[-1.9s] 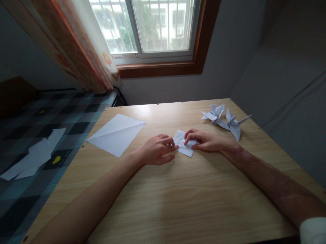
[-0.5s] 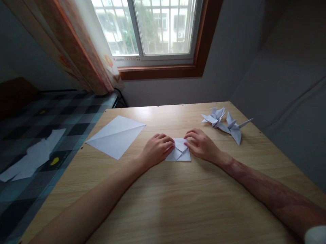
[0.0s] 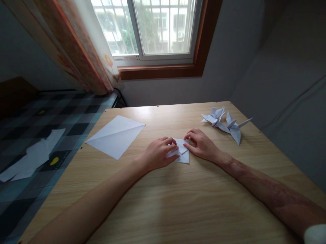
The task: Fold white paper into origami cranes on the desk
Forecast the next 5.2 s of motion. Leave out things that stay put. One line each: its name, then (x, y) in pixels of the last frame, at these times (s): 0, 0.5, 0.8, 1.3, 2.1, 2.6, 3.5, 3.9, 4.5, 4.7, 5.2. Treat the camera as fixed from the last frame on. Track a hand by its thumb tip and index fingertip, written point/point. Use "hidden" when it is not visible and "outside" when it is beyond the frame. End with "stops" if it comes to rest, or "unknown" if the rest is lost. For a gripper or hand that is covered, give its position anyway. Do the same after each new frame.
small folded white origami paper: (180, 150) (182, 149) (182, 148) (182, 140) (179, 141) (178, 142) (178, 144) (179, 139) stops
left hand: (180, 156)/(179, 150) (177, 152)/(179, 151) (177, 152)/(177, 150) (171, 143)/(170, 144) (175, 146)/(173, 149) (173, 146)/(169, 149) (170, 152)/(169, 153) (166, 143)/(167, 146) (171, 142)/(167, 148) (173, 144)/(168, 147) (173, 144)/(168, 147)
right hand: (185, 144)/(186, 142) (185, 143)/(185, 137) (181, 149)/(181, 138) (188, 144)/(187, 146) (184, 146)/(187, 150) (185, 145)/(190, 148) (185, 145)/(190, 147) stops

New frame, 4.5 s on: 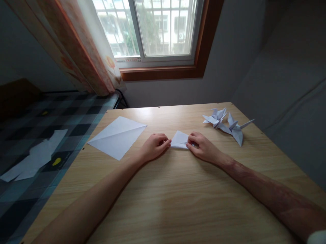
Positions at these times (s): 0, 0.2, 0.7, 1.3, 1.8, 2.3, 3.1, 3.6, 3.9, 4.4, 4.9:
left hand: (172, 142)/(168, 149) (175, 145)/(169, 148) (174, 145)/(170, 148) (182, 156)/(184, 148) (185, 172)/(188, 146) (177, 166)/(180, 145) (171, 147)/(172, 147) (171, 145)/(170, 147) (173, 144)/(175, 145) (187, 168)/(192, 150) (192, 172)/(194, 150)

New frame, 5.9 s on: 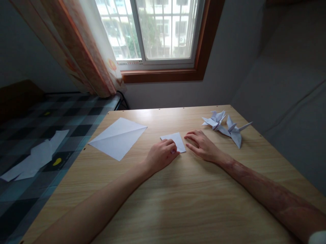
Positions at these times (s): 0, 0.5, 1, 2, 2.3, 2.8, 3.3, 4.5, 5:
small folded white origami paper: (176, 142) (183, 146) (181, 147) (181, 149) stops
left hand: (179, 152)/(175, 154) (178, 155)/(182, 158) (176, 153)/(177, 145) (177, 153)/(176, 139) (177, 153)/(177, 140) (177, 153)/(177, 139) (177, 154)/(178, 137) (178, 153)/(180, 142) (176, 153)/(182, 144)
right hand: (186, 145)/(184, 140) (184, 146)/(185, 141) (185, 146)/(179, 139) (189, 147)/(177, 140) (186, 145)/(176, 138) (189, 146)/(176, 140) (190, 148)/(176, 142) (189, 152)/(178, 142) (189, 158)/(179, 142)

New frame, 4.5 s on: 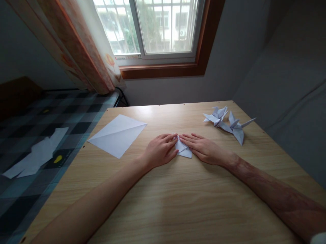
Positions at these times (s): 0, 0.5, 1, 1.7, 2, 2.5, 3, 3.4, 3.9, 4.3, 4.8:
small folded white origami paper: (183, 148) (182, 147) (182, 147) (185, 149) (186, 150) (185, 151) (185, 149) (186, 150) (183, 155) (185, 153) (186, 152)
left hand: (178, 150)/(180, 139) (176, 150)/(182, 141) (177, 150)/(182, 141) (178, 155)/(188, 153) (178, 155)/(188, 154) (177, 155)/(188, 154) (177, 154)/(188, 155) (178, 156)/(186, 158) (175, 153)/(179, 155) (181, 159)/(182, 154) (179, 159)/(186, 159)

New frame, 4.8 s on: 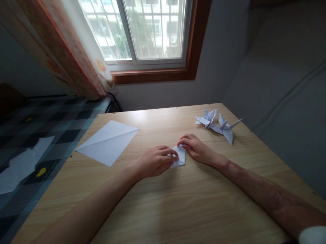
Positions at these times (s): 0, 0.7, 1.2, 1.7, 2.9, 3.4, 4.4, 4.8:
small folded white origami paper: (179, 155) (173, 149) (172, 149) (173, 150) (173, 146) stops
left hand: (172, 163)/(179, 163) (172, 157)/(171, 153) (172, 156)/(170, 152) (172, 163)/(172, 153) (174, 160)/(171, 156) (173, 156)/(173, 155) (173, 154)/(167, 157) (174, 153)/(168, 156)
right hand: (183, 146)/(178, 147) (180, 150)/(177, 148) (179, 151)/(177, 148) (180, 153)/(177, 153) (180, 156)/(175, 155) (182, 154)/(181, 157) (179, 149)/(183, 151) (179, 149)/(184, 151)

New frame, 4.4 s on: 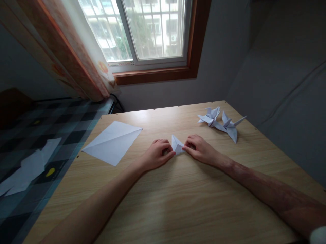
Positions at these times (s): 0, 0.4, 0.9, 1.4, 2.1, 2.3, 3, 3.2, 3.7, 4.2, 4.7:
left hand: (176, 153)/(170, 156) (177, 152)/(171, 155) (175, 151)/(171, 153) (174, 151)/(183, 149) (172, 153)/(181, 149) (171, 154)/(180, 149) (173, 152)/(176, 151) (171, 151)/(176, 152) (175, 150)/(173, 153) stops
right hand: (182, 148)/(187, 150) (182, 148)/(187, 150) (184, 147)/(186, 147) (188, 144)/(181, 147) (191, 153)/(181, 152) (192, 152)/(183, 151) (190, 154)/(181, 153) (191, 153)/(183, 153) (190, 154)/(183, 154) (186, 154)/(178, 154) (184, 157)/(175, 154)

